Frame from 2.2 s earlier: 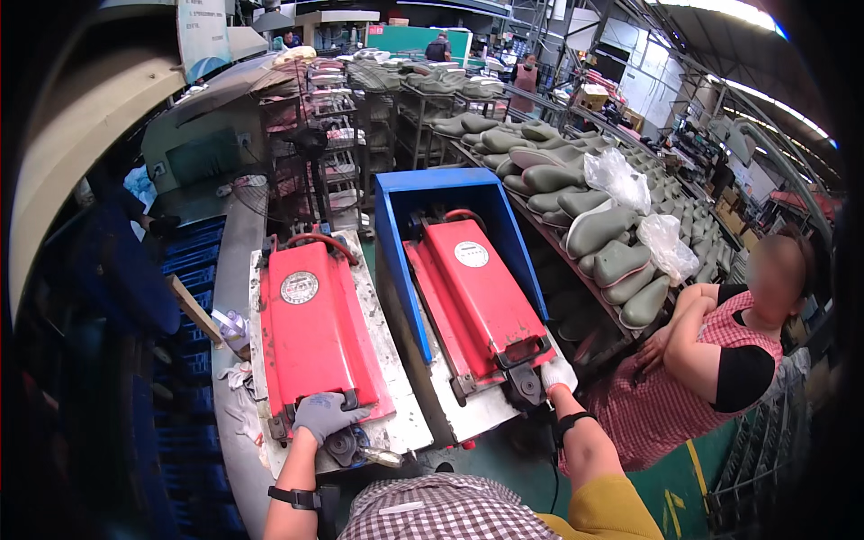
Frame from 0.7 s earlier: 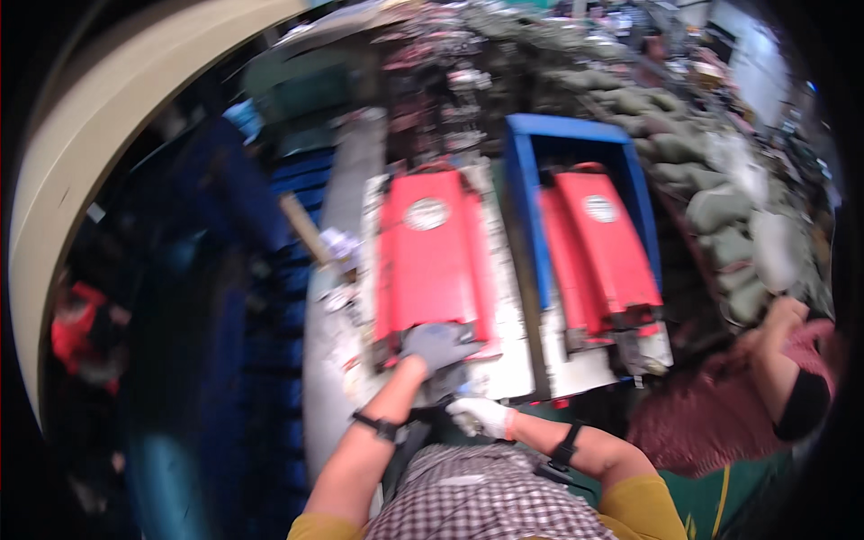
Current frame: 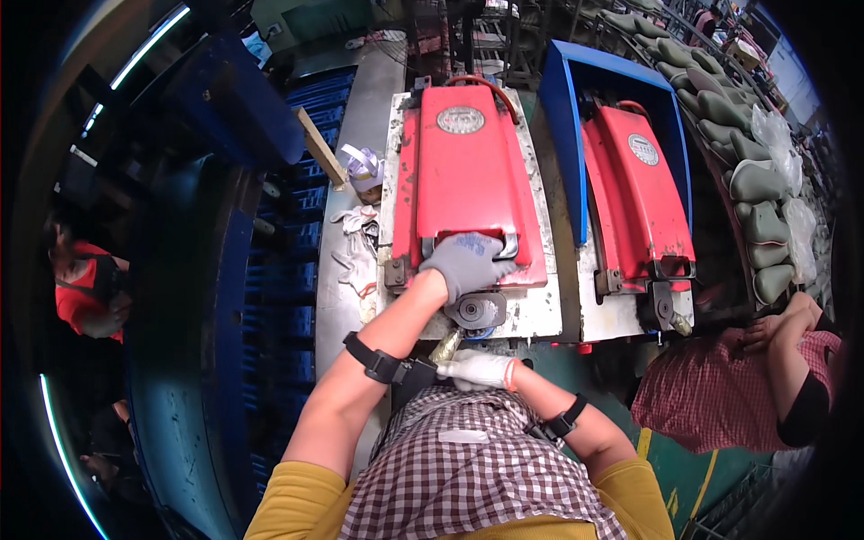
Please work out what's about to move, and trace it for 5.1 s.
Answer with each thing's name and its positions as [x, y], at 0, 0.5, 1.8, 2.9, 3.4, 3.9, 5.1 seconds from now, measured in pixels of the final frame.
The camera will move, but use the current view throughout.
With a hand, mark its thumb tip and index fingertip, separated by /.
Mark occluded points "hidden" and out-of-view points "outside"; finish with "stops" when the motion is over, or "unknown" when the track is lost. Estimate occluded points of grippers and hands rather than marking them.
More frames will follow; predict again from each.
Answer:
red press lid with grey round label: [466, 182] [488, 108] [458, 103] [458, 103] [458, 103] [479, 91] [459, 187]
black shoe on a green last: hidden hidden hidden [306, 382] [443, 196] [447, 192] hidden
left hand: [515, 268]/[492, 260] [487, 132]/[471, 66] [266, 303]/[253, 303] [291, 408]/[303, 398] [330, 237]/[273, 184] [468, 44]/[469, 22] [487, 284]/[480, 274]
right hand: [434, 364]/[450, 382] [431, 238]/[457, 190] [470, 299]/[465, 289] [414, 328]/[408, 306] [436, 219]/[454, 185] [445, 218]/[459, 186] [508, 341]/[491, 347]

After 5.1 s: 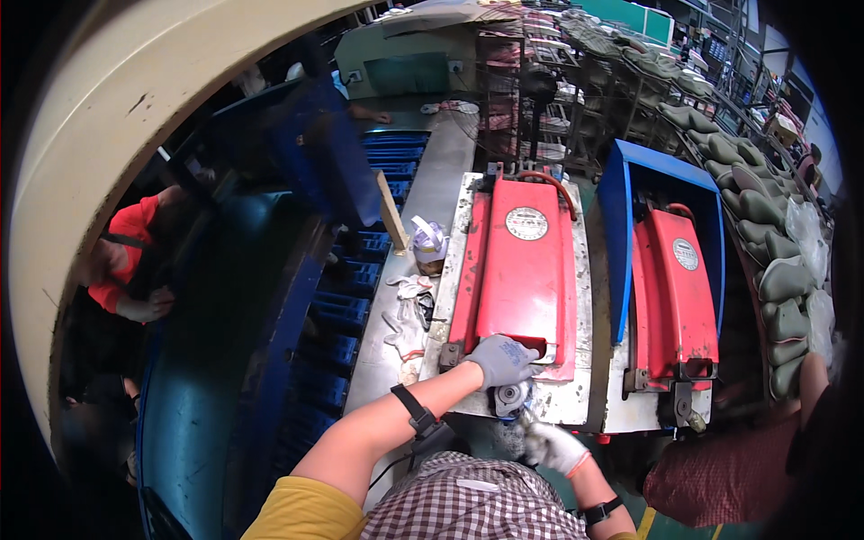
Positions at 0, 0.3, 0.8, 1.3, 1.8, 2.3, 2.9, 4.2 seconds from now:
red press lid with white round label: [675, 294] [675, 294] [675, 294] [684, 288] [722, 264] [717, 246] stops
black shoe on a green last: hidden hidden hidden hidden [660, 328] [632, 353] [390, 391] hidden
left hand: [530, 372]/[525, 362] [539, 355]/[531, 347] [655, 396]/[669, 368] [688, 384]/[708, 364] [754, 281]/[768, 247] [617, 372]/[613, 352] [378, 406]/[383, 395] [500, 373]/[510, 351]
right hand: [537, 426]/[519, 429] [654, 405]/[658, 399] [684, 408]/[682, 419] [656, 424]/[660, 413] [664, 334]/[683, 310] [652, 393]/[645, 372] [520, 404]/[519, 370] [515, 395]/[516, 381]

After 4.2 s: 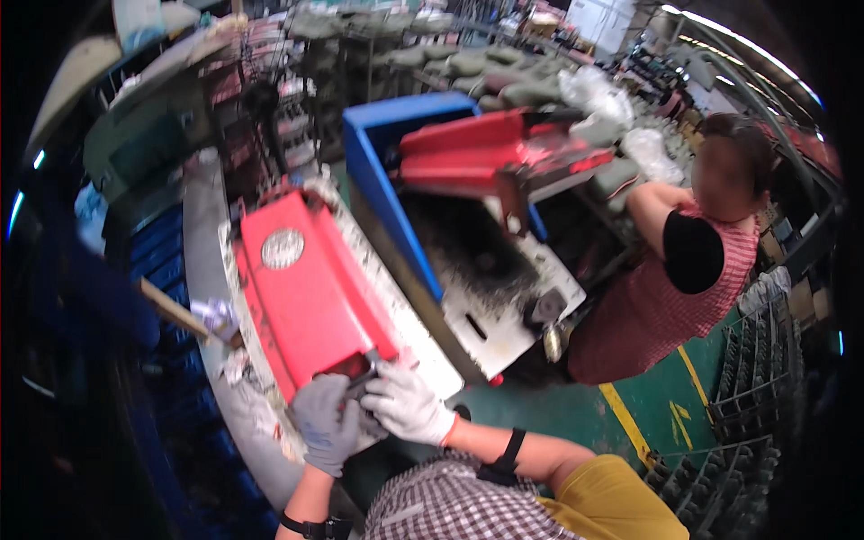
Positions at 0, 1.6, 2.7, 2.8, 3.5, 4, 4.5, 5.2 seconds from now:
left hand: [352, 404]/[343, 381] [389, 372]/[367, 375] [388, 370]/[367, 375] [388, 370]/[367, 375] [393, 372]/[366, 375] [289, 532]/outside outside outside
right hand: [381, 411]/[370, 401] [395, 421]/[395, 405] [396, 422]/[396, 404] [396, 422]/[396, 404] [394, 423]/[394, 406] [412, 409]/[410, 397] [419, 418]/[421, 402] [400, 425]/[400, 409]

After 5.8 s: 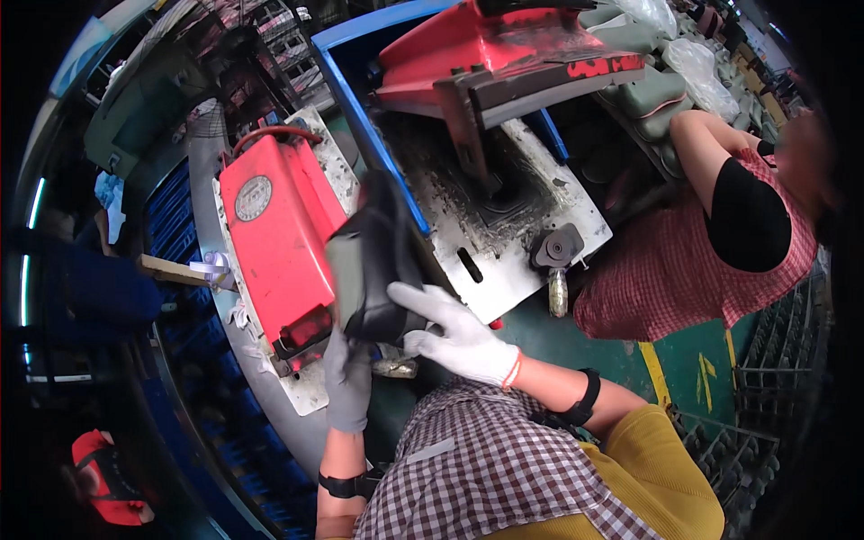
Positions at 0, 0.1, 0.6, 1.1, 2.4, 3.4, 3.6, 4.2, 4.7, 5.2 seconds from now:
red press lid with white round label: [502, 61] [502, 61] [502, 61] [529, 62] [470, 139] stops
metal cam latch with brass-coloured handle: [558, 265] [558, 265] [558, 265] [558, 265] [558, 265] [553, 244] stops
black shoe on a green last: [378, 259] [420, 245] [480, 207] [483, 166] hidden hidden hidden hidden hidden hidden
left hand: [358, 345]/[354, 300] [385, 301]/[395, 282] [453, 264]/[434, 233] [529, 28]/outside [527, 244]/[546, 219] [342, 316]/[332, 325] [356, 319]/[335, 329] [364, 321]/[335, 331] stops
right hand: [410, 342]/[398, 285] [447, 324]/[432, 276] [500, 230]/[504, 193] [484, 190]/[475, 157] [587, 238]/[590, 232] [561, 213]/[566, 223] stops

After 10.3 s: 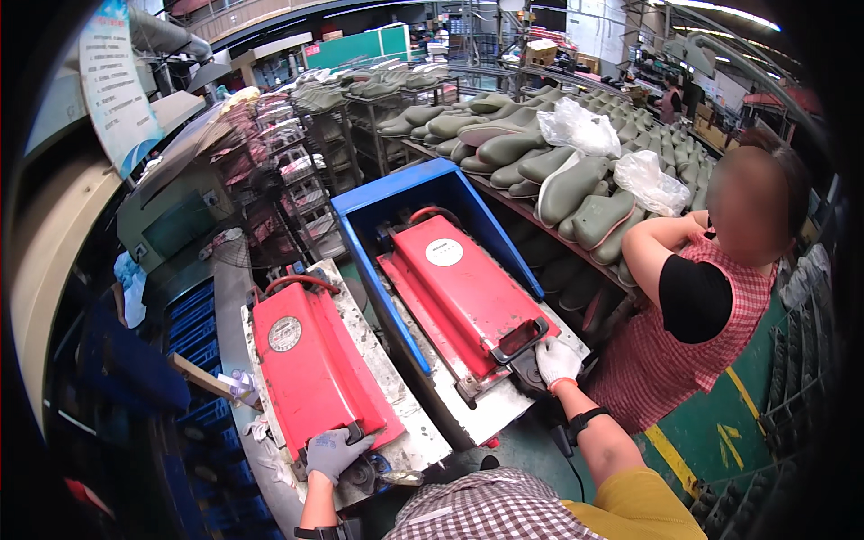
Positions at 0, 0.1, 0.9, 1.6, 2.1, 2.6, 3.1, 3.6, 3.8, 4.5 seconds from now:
red press lid with grey round label: [316, 371] [316, 371] [316, 371] [316, 371] [316, 371] [312, 373] [289, 347] [277, 353] stops
metal cam latch with brass-coloured handle: [377, 475] [377, 475] [377, 475] [377, 475] [374, 476] [364, 482] hidden hidden hidden [357, 480]
left hand: [375, 441]/[348, 449] [375, 441]/[348, 448] [372, 441]/[345, 448] [377, 441]/[349, 448] [373, 440]/[351, 445] [359, 436]/[340, 437] [272, 379]/[248, 338] [275, 439]/[242, 417] [279, 462]/[253, 449] [270, 484]/[278, 465]
right hand: [540, 341]/[545, 349] [539, 341]/[544, 349] [539, 342]/[543, 349] [546, 336]/[548, 338] [385, 479]/[394, 476] [359, 509]/[378, 513] [323, 429]/[323, 393] [318, 414]/[310, 378] [318, 417]/[310, 378] [314, 487]/[304, 456]

